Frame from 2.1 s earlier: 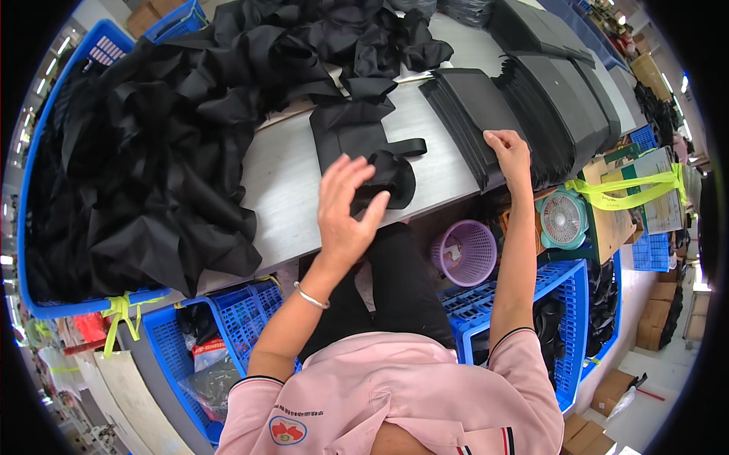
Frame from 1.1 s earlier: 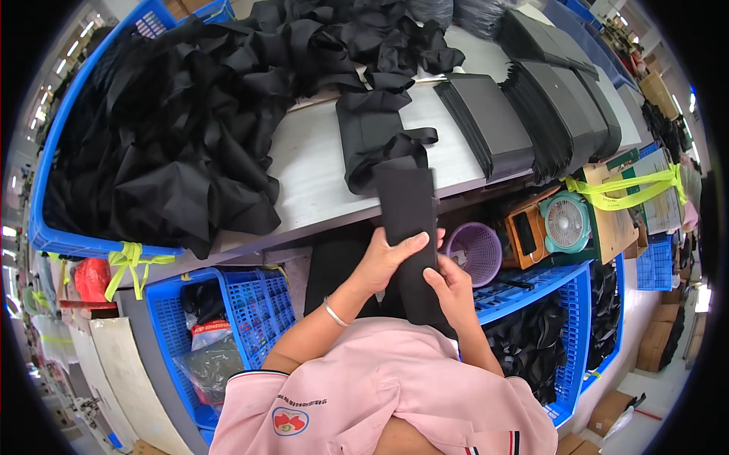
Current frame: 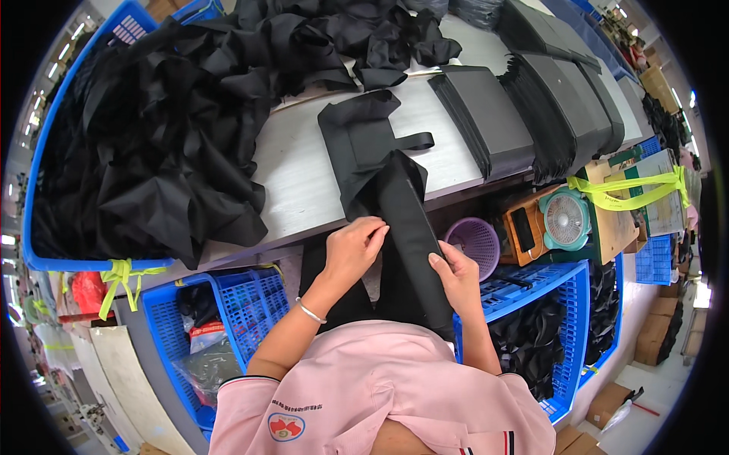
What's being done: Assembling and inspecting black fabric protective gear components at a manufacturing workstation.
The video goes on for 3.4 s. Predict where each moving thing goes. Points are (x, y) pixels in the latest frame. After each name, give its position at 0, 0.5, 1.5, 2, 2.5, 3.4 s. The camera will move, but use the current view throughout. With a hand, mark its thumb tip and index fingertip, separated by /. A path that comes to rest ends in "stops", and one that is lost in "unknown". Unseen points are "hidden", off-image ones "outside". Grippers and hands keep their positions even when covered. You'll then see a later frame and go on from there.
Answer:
black fabric sleeve with strap loop: (364, 148) (377, 144) (432, 184) (414, 192) (404, 193) (394, 187)
flat black insert panel: (412, 241) (403, 224) (431, 273) hidden hidden hidden
left hand: (382, 234)/(381, 226) (391, 200)/(397, 193) (399, 258)/(420, 227) (405, 269)/(412, 233) (396, 276)/(402, 239) (341, 242)/(348, 231)
right hand: (433, 258)/(430, 244) (410, 260)/(416, 241) (453, 219)/(440, 206) (441, 218)/(423, 215) (439, 212)/(411, 206) (371, 243)/(370, 230)

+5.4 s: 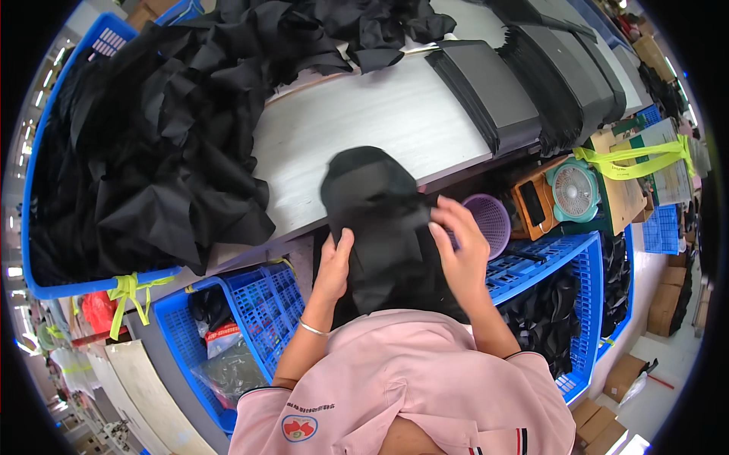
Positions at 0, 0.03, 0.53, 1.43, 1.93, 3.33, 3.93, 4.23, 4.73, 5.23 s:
black fabric sleeve with strap loop: (382, 227) (387, 229) (390, 247) (407, 250) (426, 261) hidden hidden hidden hidden hidden
black fabric sleeve with strap loop: (376, 43) (376, 43) (376, 43) (376, 43) (376, 43) (376, 43) (355, 156) (331, 144) (365, 168) (386, 198)
left hand: (349, 228)/(359, 219) (349, 231)/(361, 221) (357, 239)/(363, 231) (371, 243)/(381, 240) (405, 249)/(403, 237) (371, 82)/(364, 59) (374, 216)/(371, 212) (383, 183)/(373, 161) (404, 242)/(409, 233) (425, 287)/(432, 275)
right hand: (427, 235)/(428, 221) (438, 218)/(441, 201) (416, 231)/(412, 210) (435, 226)/(442, 201) (453, 259)/(467, 229) (506, 253)/(511, 234) (389, 219)/(390, 198) (375, 222)/(374, 213) (369, 250)/(370, 246) (379, 233)/(370, 219)

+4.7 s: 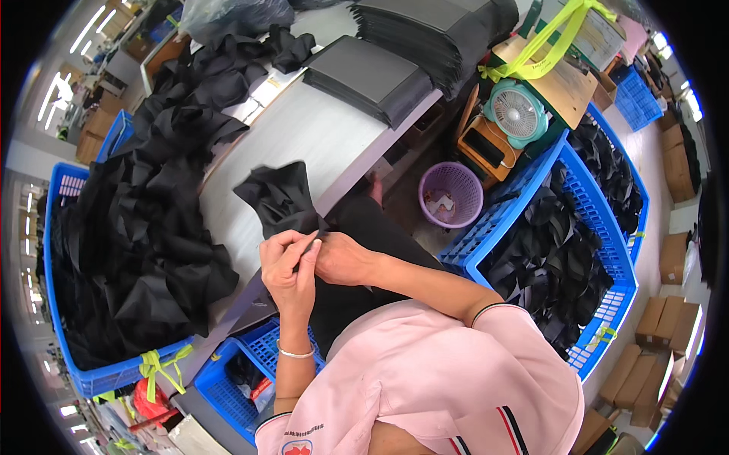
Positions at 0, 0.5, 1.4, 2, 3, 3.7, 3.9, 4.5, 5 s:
black fabric sleeve with strap loop: (281, 201) (305, 216) (387, 230) (384, 223) (304, 234) (383, 304) (354, 294) (319, 296) (298, 290)
left hand: (317, 246)/(316, 236) (356, 274)/(355, 262) (343, 231)/(325, 211) (345, 252)/(311, 226) (254, 208)/(262, 214) (359, 295)/(360, 269) (384, 246)/(390, 231) (325, 241)/(309, 216) (266, 245)/(268, 231)
right hand: (309, 264)/(308, 261) (309, 247)/(298, 240) (348, 221)/(338, 180) (334, 222)/(325, 214) (375, 242)/(375, 210) (309, 257)/(310, 255) (344, 281)/(342, 277) (328, 256)/(330, 250) (383, 180)/(378, 190)

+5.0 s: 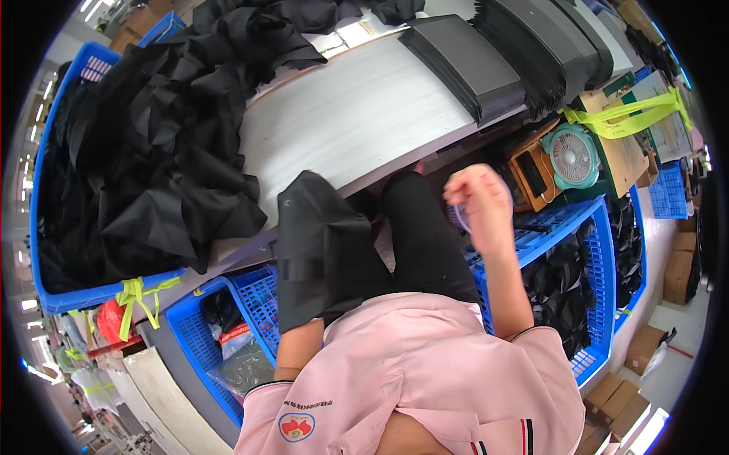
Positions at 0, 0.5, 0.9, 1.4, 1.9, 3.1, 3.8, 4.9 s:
black fabric sleeve with strap loop: (319, 250) (334, 259) (340, 219) (371, 225) (385, 231) (351, 139) (357, 112) (328, 122)
left hand: (310, 194)/(314, 179) (340, 204)/(337, 186) (372, 211)/(378, 184) (356, 222)/(382, 207) (377, 235)/(397, 220) (326, 192)/(332, 179) (346, 164)/(332, 159) (285, 169)/(274, 151)
right hand: (469, 175)/(460, 182) (392, 222)/(392, 234) (415, 181)/(426, 152) (417, 193)/(415, 165) (426, 198)/(421, 173) (447, 87)/(419, 84) (370, 165)/(366, 149) (471, 130)/(471, 121)

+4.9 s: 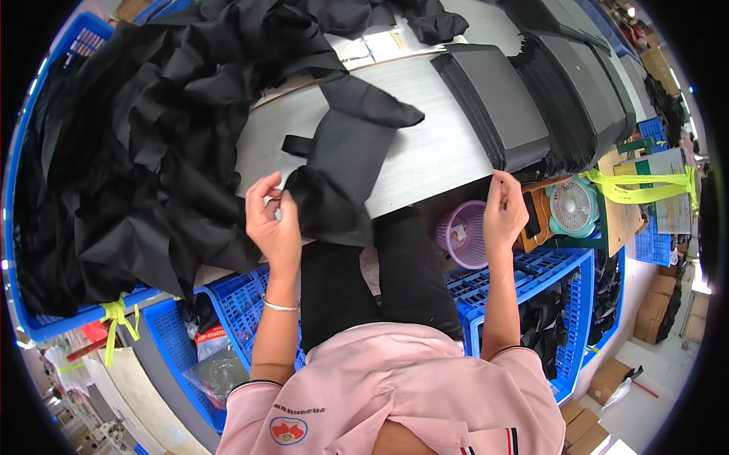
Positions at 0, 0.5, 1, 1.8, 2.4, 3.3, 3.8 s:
black fabric sleeve with strap loop: (347, 157) (372, 155) (360, 135) (348, 144) (348, 144) (376, 142) (415, 202)
flat black insert panel: (503, 97) (503, 97) (503, 97) (488, 130) (379, 291) (406, 266) hidden
left hand: (288, 196)/(278, 177) (340, 194)/(334, 170) (314, 185)/(316, 170) (402, 294)/(387, 227) (391, 300)/(397, 272) (334, 212)/(333, 175) (411, 288)/(444, 281)
right hand: (494, 185)/(496, 176) (399, 224)/(406, 212) (438, 174)/(449, 147) (475, 230)/(481, 223) (422, 321)/(433, 290) (419, 278)/(423, 246) (411, 257)/(409, 240)

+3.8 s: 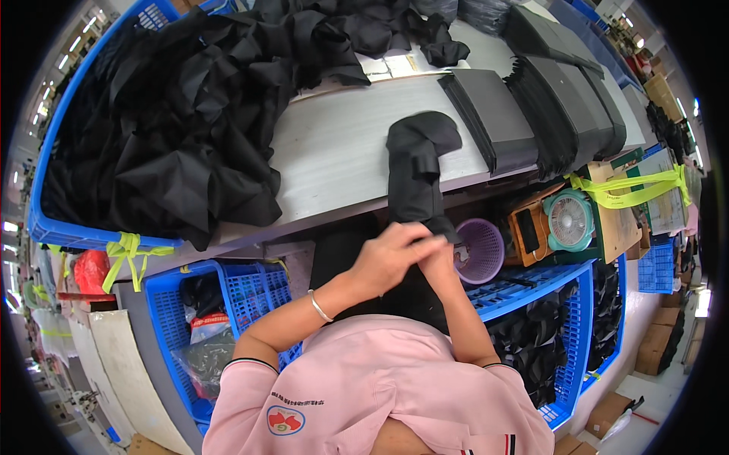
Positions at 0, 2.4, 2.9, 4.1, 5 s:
black fabric sleeve with strap loop: (417, 176) (434, 181) (426, 182) (436, 172) (402, 157)
left hand: (411, 252)/(440, 238) (403, 248)/(419, 224) (402, 259)/(420, 231) (374, 238)/(375, 225) (368, 230)/(373, 231)
right hand: (413, 239)/(412, 222) (448, 210)/(435, 201) (447, 203)/(433, 192) (414, 209)/(428, 190) (382, 217)/(384, 205)

